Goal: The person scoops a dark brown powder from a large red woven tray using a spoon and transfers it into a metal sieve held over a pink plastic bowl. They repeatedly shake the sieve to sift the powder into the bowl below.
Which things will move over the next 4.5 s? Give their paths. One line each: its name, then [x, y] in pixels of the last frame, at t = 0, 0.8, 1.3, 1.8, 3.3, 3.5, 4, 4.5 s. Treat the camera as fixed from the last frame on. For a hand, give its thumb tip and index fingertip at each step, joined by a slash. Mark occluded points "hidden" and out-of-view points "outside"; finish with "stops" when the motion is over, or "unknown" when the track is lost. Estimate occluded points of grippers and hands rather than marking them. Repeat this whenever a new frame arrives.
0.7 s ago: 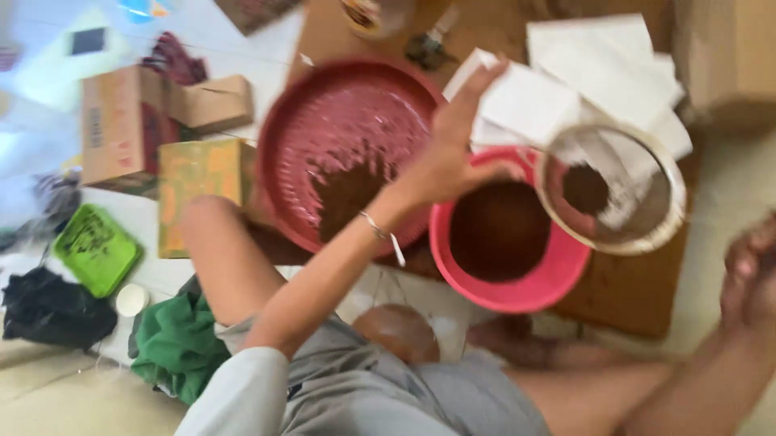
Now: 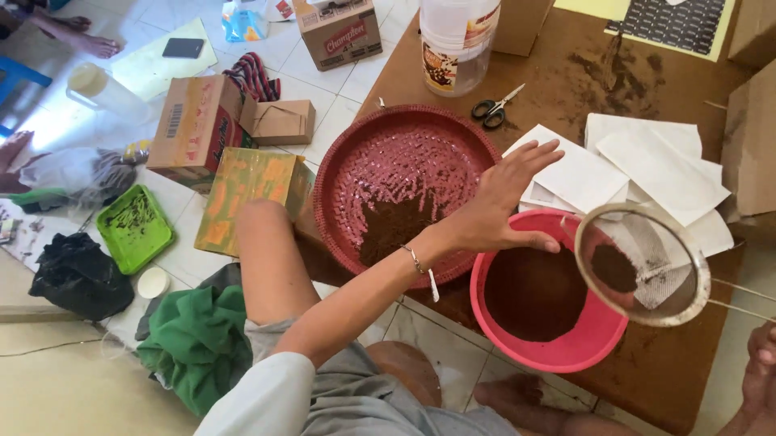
metal sieve with wire handle: [641, 264] [625, 274] [624, 276] [628, 265] [638, 271] [639, 279] [637, 267] [627, 272]
left hand: [554, 254]/[561, 155] [557, 258]/[563, 160] [559, 260]/[563, 162] [566, 265]/[575, 161] [578, 266]/[586, 159] [576, 268]/[585, 158] [568, 257]/[572, 156] [566, 257]/[568, 155]
right hand: [768, 346]/outside outside outside outside outside outside outside outside

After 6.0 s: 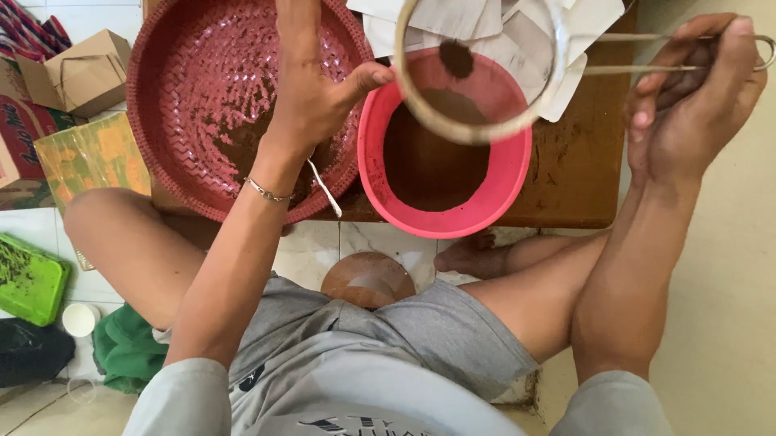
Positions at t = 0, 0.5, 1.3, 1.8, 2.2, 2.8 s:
metal sieve with wire handle: [480, 58] [479, 66] [468, 48] [469, 60] [475, 39] [296, 47]
left hand: [404, 89]/outside [403, 84]/outside [388, 82]/outside [390, 81]/outside [386, 80]/outside [332, 182]/[360, 138]
right hand: [751, 31]/[684, 40] [754, 30]/[688, 35] [724, 29]/[663, 35] [733, 30]/[670, 39] [741, 28]/[676, 32] [463, 144]/[432, 143]

